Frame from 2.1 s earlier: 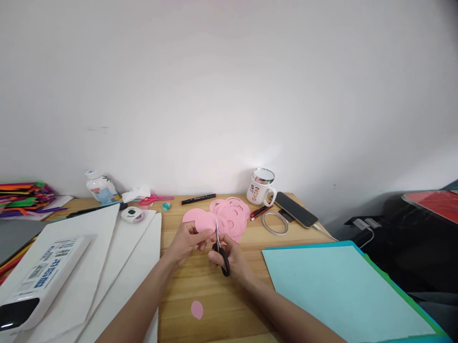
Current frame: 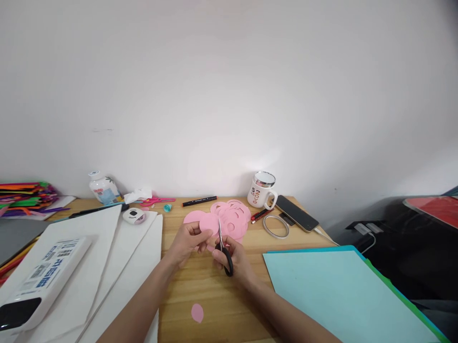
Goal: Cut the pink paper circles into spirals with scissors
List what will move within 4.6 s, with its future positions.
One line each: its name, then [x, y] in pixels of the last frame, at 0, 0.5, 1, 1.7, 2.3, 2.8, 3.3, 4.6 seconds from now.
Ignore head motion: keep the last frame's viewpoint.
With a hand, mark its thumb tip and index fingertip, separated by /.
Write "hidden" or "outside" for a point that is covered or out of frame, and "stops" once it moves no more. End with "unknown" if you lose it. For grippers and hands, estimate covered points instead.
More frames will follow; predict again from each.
left hand: [215, 231]/[206, 239] [212, 229]/[203, 239] [212, 227]/[207, 237] [218, 233]/[213, 243] [213, 229]/[203, 241] [211, 227]/[203, 238] [218, 233]/[213, 247] [212, 227]/[206, 242]

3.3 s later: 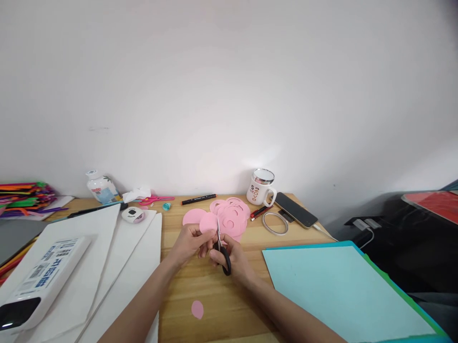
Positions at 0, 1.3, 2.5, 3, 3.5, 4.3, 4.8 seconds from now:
left hand: [217, 231]/[213, 245] [211, 226]/[206, 240] [214, 229]/[208, 245] [211, 224]/[206, 241] [216, 233]/[211, 248] [211, 226]/[205, 240] [216, 231]/[214, 244]

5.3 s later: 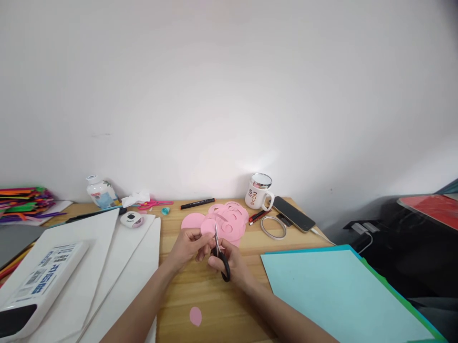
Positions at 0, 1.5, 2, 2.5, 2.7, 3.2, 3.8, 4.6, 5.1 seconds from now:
left hand: [214, 234]/[211, 248] [209, 229]/[204, 245] [215, 234]/[214, 249] [214, 234]/[211, 250] [212, 231]/[209, 247] [204, 225]/[201, 240] [214, 233]/[211, 250] [208, 229]/[203, 245] [212, 232]/[205, 250]

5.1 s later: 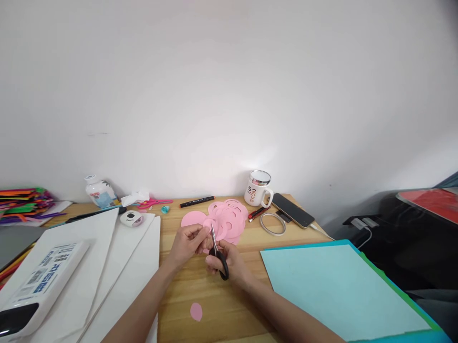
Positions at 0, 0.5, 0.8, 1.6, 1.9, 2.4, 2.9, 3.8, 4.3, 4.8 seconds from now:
black-handled scissors: [217, 252] [219, 251] [219, 251] [224, 243] [243, 229] [233, 233] [262, 218] [240, 230] [250, 217] [240, 223]
pink paper circle with spiral cut: [216, 229] [216, 228] [216, 229] [216, 233] [223, 231] [222, 237] [231, 223] [229, 234] [230, 223] [227, 227]
leaf-shaped pink paper scrap: hidden hidden hidden [207, 227] [219, 273] [227, 303] stops
left hand: [211, 229]/[204, 247] [212, 231]/[211, 246] [212, 231]/[208, 248] [208, 229]/[203, 244] [217, 253]/[210, 259] [197, 225]/[194, 219] [201, 233]/[199, 228] [186, 219]/[187, 218] [187, 217]/[187, 218] [193, 220]/[190, 222]
right hand: [206, 259]/[211, 253] [208, 260]/[211, 249] [208, 255]/[211, 251] [214, 242]/[216, 246] [234, 223]/[237, 224] [227, 234]/[232, 228] [250, 216]/[258, 216] [241, 239]/[240, 228] [240, 218]/[246, 216] [236, 226]/[240, 219]

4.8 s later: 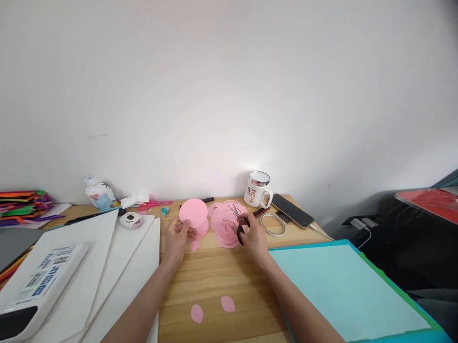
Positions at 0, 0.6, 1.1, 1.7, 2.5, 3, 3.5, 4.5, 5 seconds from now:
black-handled scissors: [240, 224] [263, 214] [255, 212] [232, 226] [208, 253] [213, 253] [214, 293] [228, 234] [229, 234]
pink paper circle with spiral cut: [227, 228] [230, 223] [229, 218] stops
pink paper circle: [193, 212] [194, 215] [188, 216] [205, 222] [174, 212] [188, 216] [188, 214] [202, 222] [206, 223]
leaf-shaped pink paper scrap: [195, 245] [195, 245] [195, 245] [194, 246] [192, 247] [195, 301] hidden hidden hidden
left hand: [192, 221]/[189, 223] [192, 220]/[188, 223] [190, 221]/[187, 224] [207, 230]/[205, 236] [180, 218]/[187, 226] [191, 221]/[192, 233] [191, 221]/[192, 230] [212, 234]/[210, 251] [213, 233]/[210, 251]
right hand: [236, 226]/[240, 219] [247, 212]/[252, 211] [245, 214]/[250, 210] [220, 229]/[226, 222] [199, 263]/[197, 250] [204, 261]/[206, 256] [227, 330]/[201, 321] [212, 236]/[220, 233] [213, 235]/[221, 235]

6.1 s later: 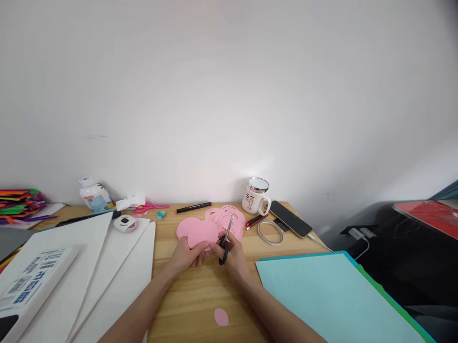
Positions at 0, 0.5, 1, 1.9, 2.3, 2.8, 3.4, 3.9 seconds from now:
black-handled scissors: [225, 240] [224, 243] [229, 238] [215, 250] [215, 253] stops
pink paper circle: [203, 235] [189, 224] [172, 218] [189, 223] [195, 230] stops
left hand: [210, 241]/[207, 257] [200, 230]/[200, 239] [177, 221]/[180, 226] [200, 229]/[201, 247] [206, 235]/[202, 251] [207, 237]/[201, 252] [209, 237]/[202, 254] [208, 238]/[207, 239]
right hand: [210, 243]/[217, 240] [211, 242]/[214, 240] [218, 236]/[220, 232] [204, 264]/[205, 249] [205, 265]/[206, 251] [203, 262]/[207, 258] [201, 261]/[207, 261] [203, 260]/[209, 256]

